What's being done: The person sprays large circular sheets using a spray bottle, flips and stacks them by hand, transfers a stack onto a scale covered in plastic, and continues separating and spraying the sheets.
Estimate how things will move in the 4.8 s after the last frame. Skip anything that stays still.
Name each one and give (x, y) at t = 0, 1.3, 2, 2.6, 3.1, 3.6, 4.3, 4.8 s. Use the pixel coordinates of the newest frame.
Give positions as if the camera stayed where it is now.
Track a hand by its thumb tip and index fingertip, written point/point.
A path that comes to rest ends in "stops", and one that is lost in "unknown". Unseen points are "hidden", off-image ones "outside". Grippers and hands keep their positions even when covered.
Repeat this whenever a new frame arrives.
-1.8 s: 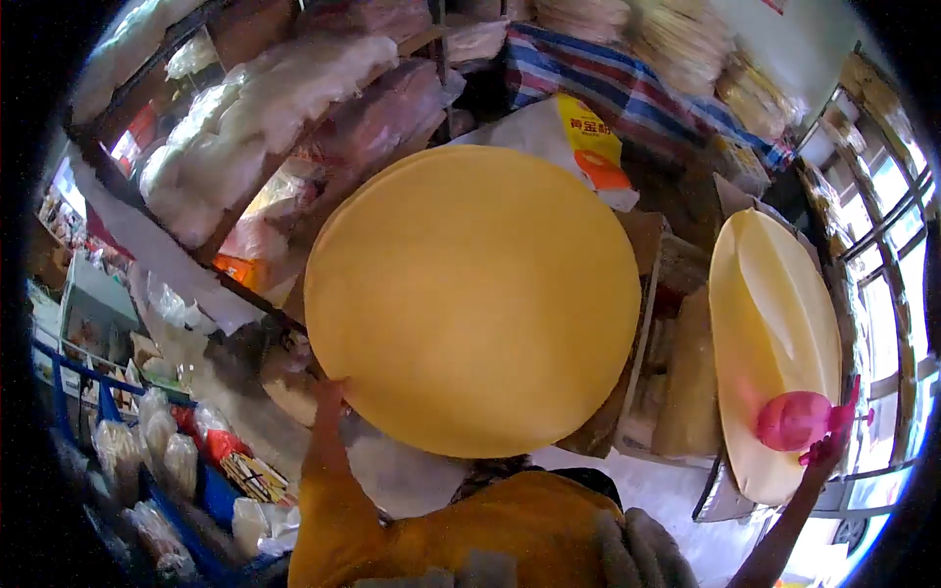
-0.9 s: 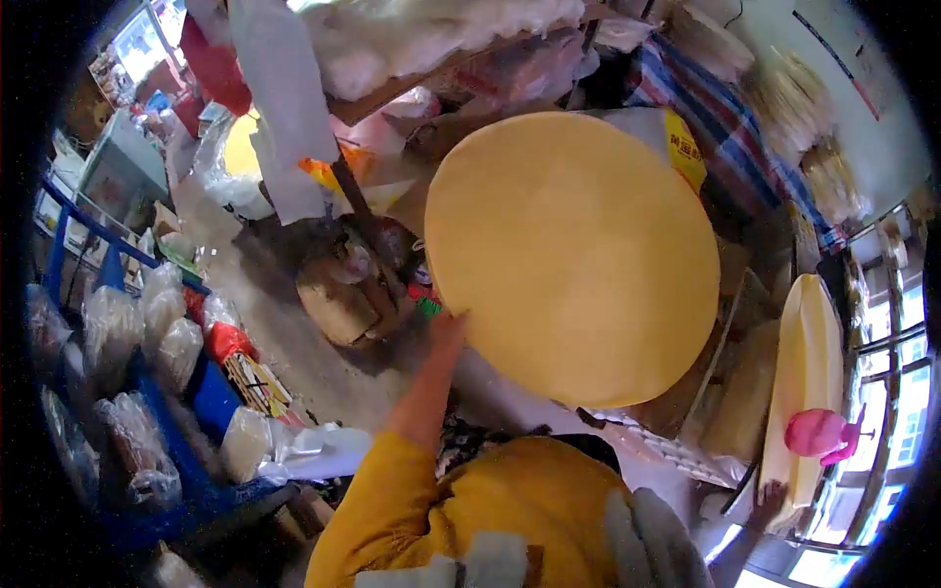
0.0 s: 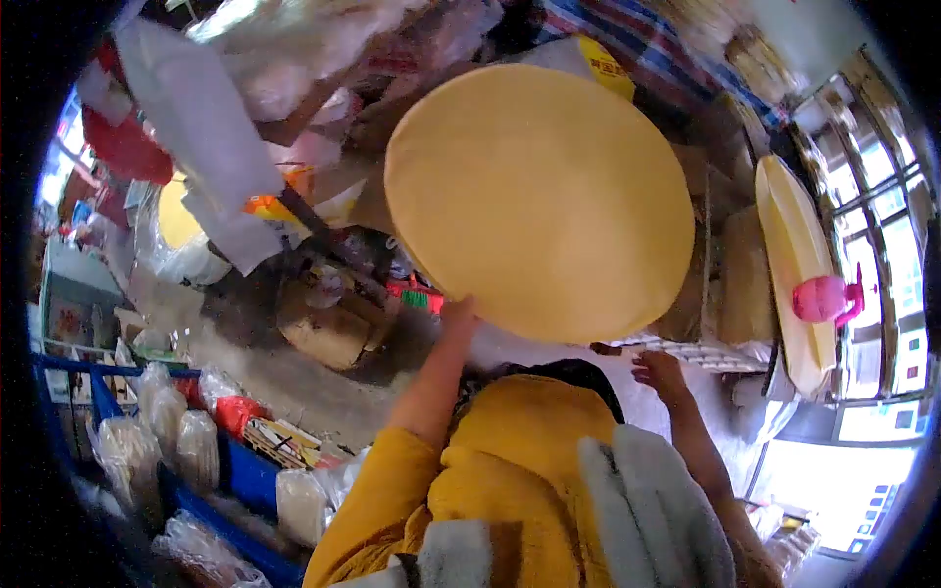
stack of round yellow sheets: (538, 203) (553, 197) (543, 185) (625, 53) (489, 34) (123, 174) (110, 312) (91, 206)
left hand: (471, 299)/(468, 299) (511, 243)/(512, 243) (416, 187)/(420, 182) outside unknown
right hand: (647, 354)/(641, 355) (668, 305)/(635, 307) (650, 254)/(645, 253) (836, 97)/(821, 85) unknown

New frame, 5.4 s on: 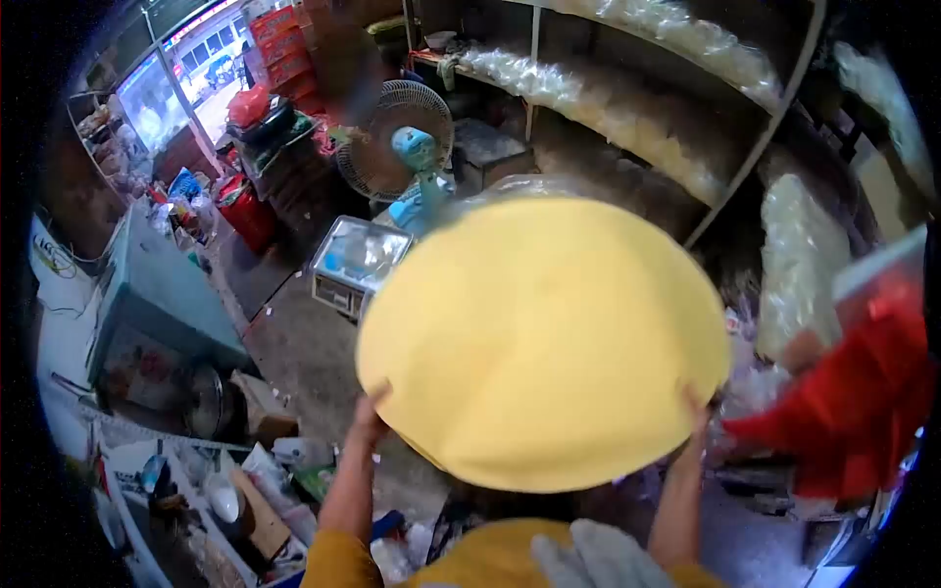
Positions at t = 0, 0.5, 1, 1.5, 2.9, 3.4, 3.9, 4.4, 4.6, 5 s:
stack of round yellow sheets: (543, 344) (533, 309) (538, 298) (520, 302) (564, 313) (581, 411) stops
left hand: (387, 388)/(395, 380) (439, 396)/(437, 396) (443, 370)/(442, 372) (427, 320)/(426, 325) (416, 327)/(409, 330) (445, 373)/(435, 356) (570, 436)/(568, 429) (564, 433)/(560, 431) (562, 431)/(557, 430) (565, 453)/(565, 437)
right hand: (690, 385)/(690, 372) (619, 412)/(622, 410) (631, 400)/(625, 400) (623, 409)/(620, 414) (622, 402)/(615, 406) (626, 432)/(622, 433) (579, 545)/(576, 544) outside outside outside

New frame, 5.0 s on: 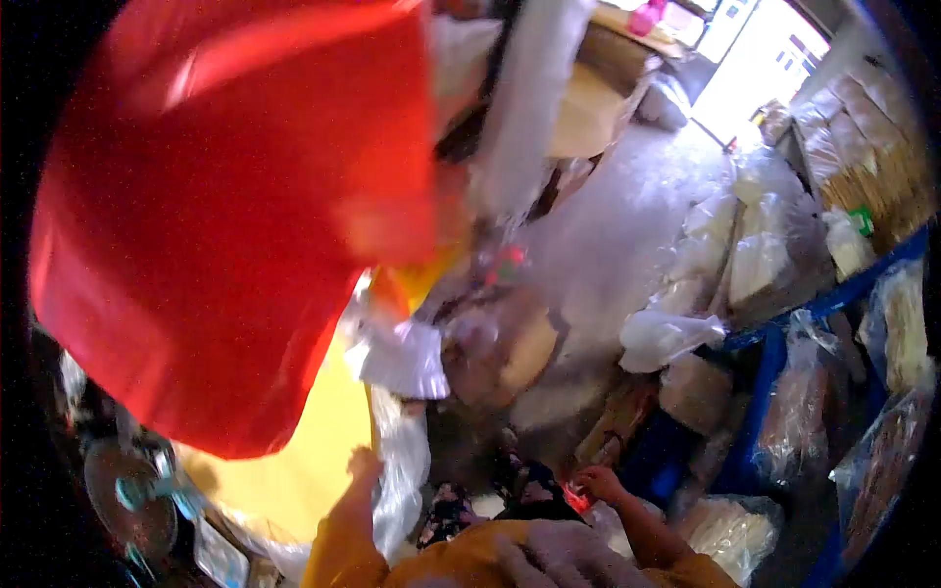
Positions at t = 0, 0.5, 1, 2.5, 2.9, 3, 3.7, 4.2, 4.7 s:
pink spray bottle: (645, 18) (645, 18) (645, 18) (645, 18) (642, 15) (644, 13) (718, 53) (706, 39) (670, 3)
round yellow sheet: hidden (605, 23) (605, 23) (605, 23) (605, 23) (605, 23) (631, 12) (634, 25) (632, 26)
left hand: (382, 460)/(368, 453) (509, 407)/(506, 407) (576, 289)/(571, 293) (634, 38)/(632, 39) (619, 7)/(622, 14) (617, 4)/(619, 13) outside (619, 28)/(615, 28) (616, 29)/(613, 33)
right hand: (580, 479)/(577, 477) (866, 253)/(866, 241) (820, 125)/(813, 118) (689, 40)/(687, 41) (657, 6)/(656, 7) (660, 3)/(659, 5) (727, 45)/(727, 47) (709, 25)/(710, 29) outside

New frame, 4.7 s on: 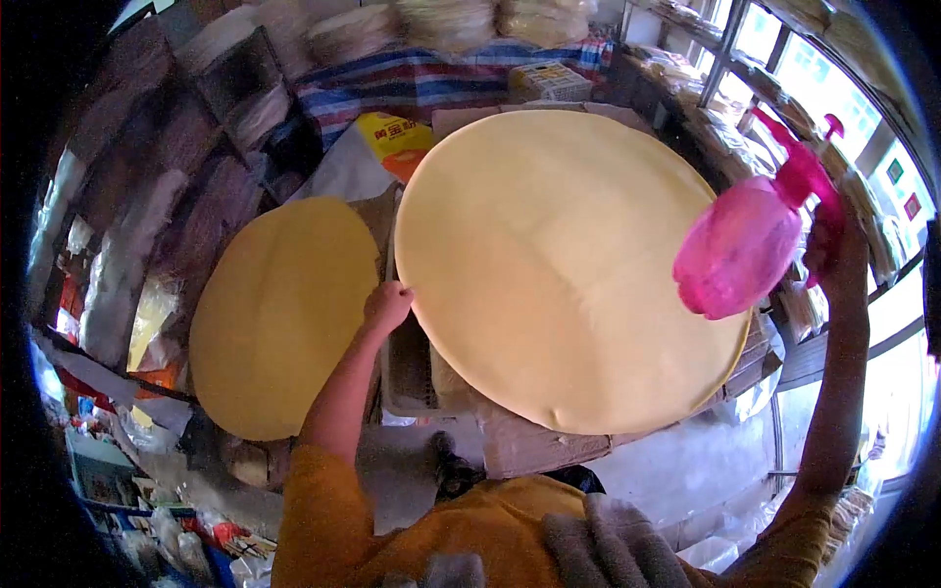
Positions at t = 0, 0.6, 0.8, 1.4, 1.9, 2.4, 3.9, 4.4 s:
pink spray bottle: (750, 235) (771, 482) (744, 477) (740, 473) (657, 561) (635, 573) (644, 488) (645, 515)
round yellow sheet: (570, 270) (582, 272) (584, 275) (566, 269) (598, 267) (572, 267) (299, 330) (259, 332)
left hand: (410, 291)/(402, 296) (433, 254)/(439, 260) (432, 262)/(439, 262) (452, 263)/(453, 255) (525, 167)/(533, 154) (427, 260)/(428, 246) (216, 425)/(218, 420) (284, 418)/(283, 415)
right hand: (842, 201)/(824, 219) (829, 433)/(814, 461) (819, 445)/(807, 451) (813, 471)/(784, 485) (721, 571)/(692, 576) (688, 587)/(672, 576) (656, 517)/(629, 505) (659, 531)/(633, 521)

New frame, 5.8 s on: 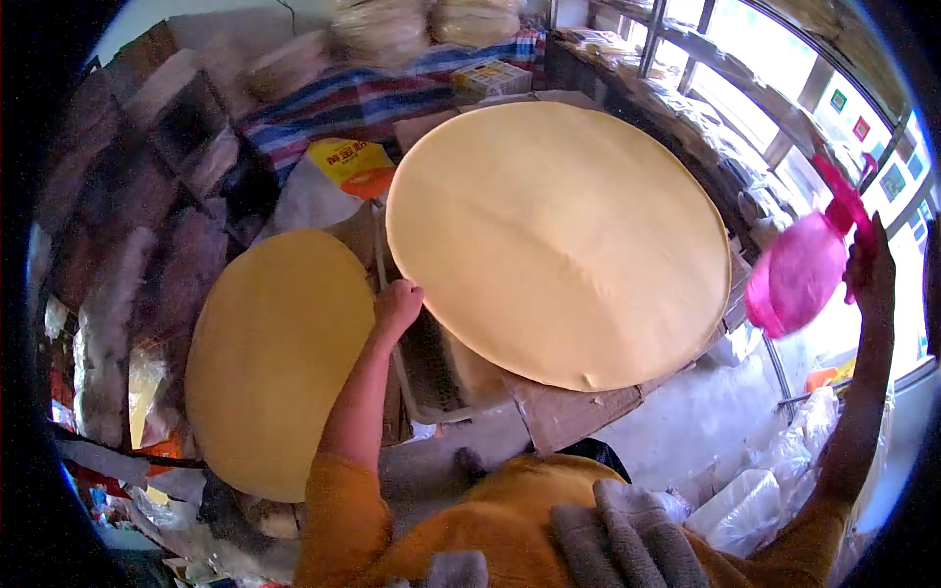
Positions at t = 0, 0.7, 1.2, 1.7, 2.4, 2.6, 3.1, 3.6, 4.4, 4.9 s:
pink spray bottle: (804, 265) (757, 337) (716, 423) (712, 494) (690, 498) stops
round yellow sheet: (559, 244) (559, 244) (559, 244) (559, 244) (559, 244) (559, 244) (559, 244) (559, 244) (574, 250) (577, 251)
left hand: (418, 289)/(412, 295) (423, 282)/(414, 283) (459, 310)/(451, 309) (586, 391)/(585, 378) (585, 382)/(585, 379) (588, 388)/(588, 377) (598, 388)/(597, 377) (599, 392)/(599, 385) (610, 381)/(604, 378) (607, 376)/(600, 369)
right hand: (875, 221)/(860, 238) (846, 287)/(828, 320) (772, 374)/(760, 409) (765, 477)/(746, 488) (727, 489)/(709, 502) (725, 488)/(706, 504) (717, 490)/(700, 494) (713, 496)/(693, 505) stops

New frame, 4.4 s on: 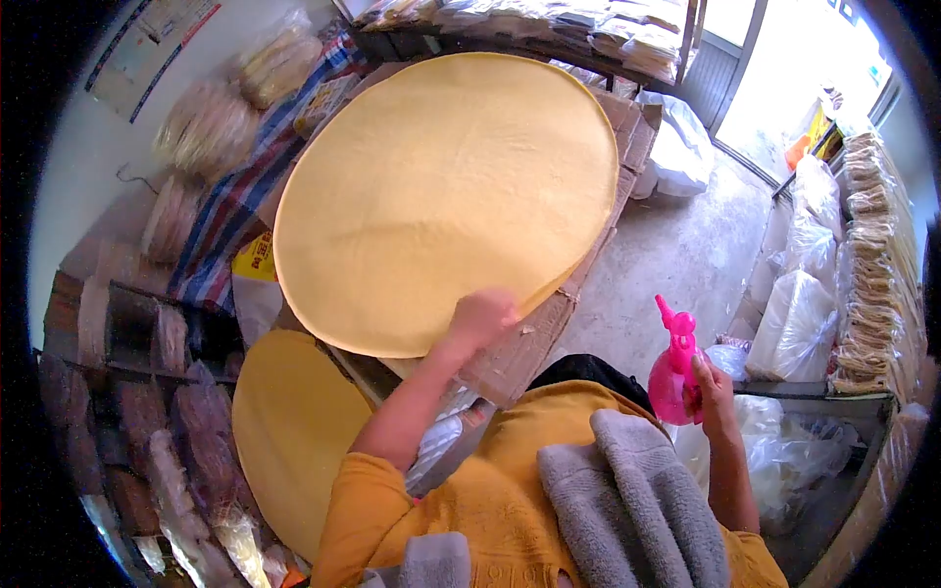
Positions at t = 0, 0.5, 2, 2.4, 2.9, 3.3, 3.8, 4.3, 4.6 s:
pink spray bottle: (676, 379) (678, 377) (669, 373) (668, 373) (653, 371) (642, 359) (437, 419) (404, 420) (407, 414)
round yellow sheet: (445, 203) (447, 202) (427, 211) (427, 211) (423, 214) (421, 214) (430, 216) (416, 221) (414, 214)
left hand: (511, 310)/(505, 310) (508, 306)/(499, 303) (341, 336)/(329, 335) (312, 327)/(313, 333) (307, 315)/(305, 316) (305, 322)/(306, 333) (316, 320)/(321, 322) (343, 333)/(345, 320) (351, 323)/(355, 309)
right hand: (699, 360)/(689, 378) (699, 359)/(688, 375) (689, 355)/(678, 360) (685, 355)/(676, 360) (671, 351)/(661, 361) (679, 349)/(669, 359) (491, 445)/(508, 419) (455, 454)/(457, 430) (468, 441)/(453, 416)

